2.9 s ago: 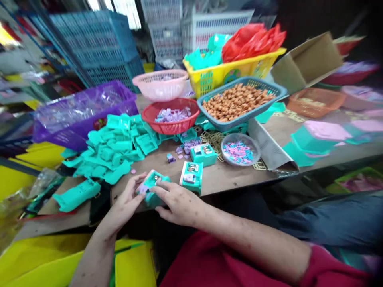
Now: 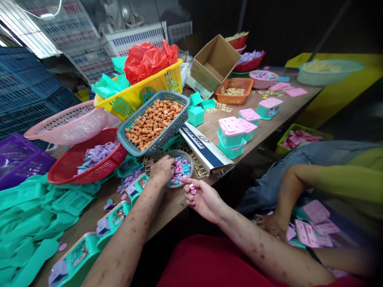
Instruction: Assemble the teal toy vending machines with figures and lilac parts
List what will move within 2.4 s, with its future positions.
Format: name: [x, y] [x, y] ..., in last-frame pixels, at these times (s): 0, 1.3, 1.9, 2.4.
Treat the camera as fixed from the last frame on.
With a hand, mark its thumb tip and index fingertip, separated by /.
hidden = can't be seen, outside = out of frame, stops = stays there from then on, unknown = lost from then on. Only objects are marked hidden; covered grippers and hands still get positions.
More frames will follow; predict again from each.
bunch of small pink plastic pieces: [193, 189] [191, 202] [195, 202] [193, 204]
left hand: [174, 167]/[176, 168] [178, 168]/[181, 166] [173, 168]/[177, 165] [179, 175]/[179, 174]
right hand: [190, 184]/[182, 180] [186, 198]/[181, 193] [190, 198]/[185, 193] [187, 199]/[183, 192]

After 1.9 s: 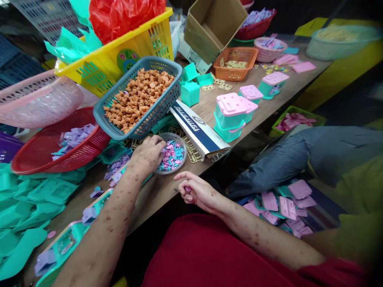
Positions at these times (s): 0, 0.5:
left hand: [164, 153]/[168, 149] [171, 160]/[171, 159]

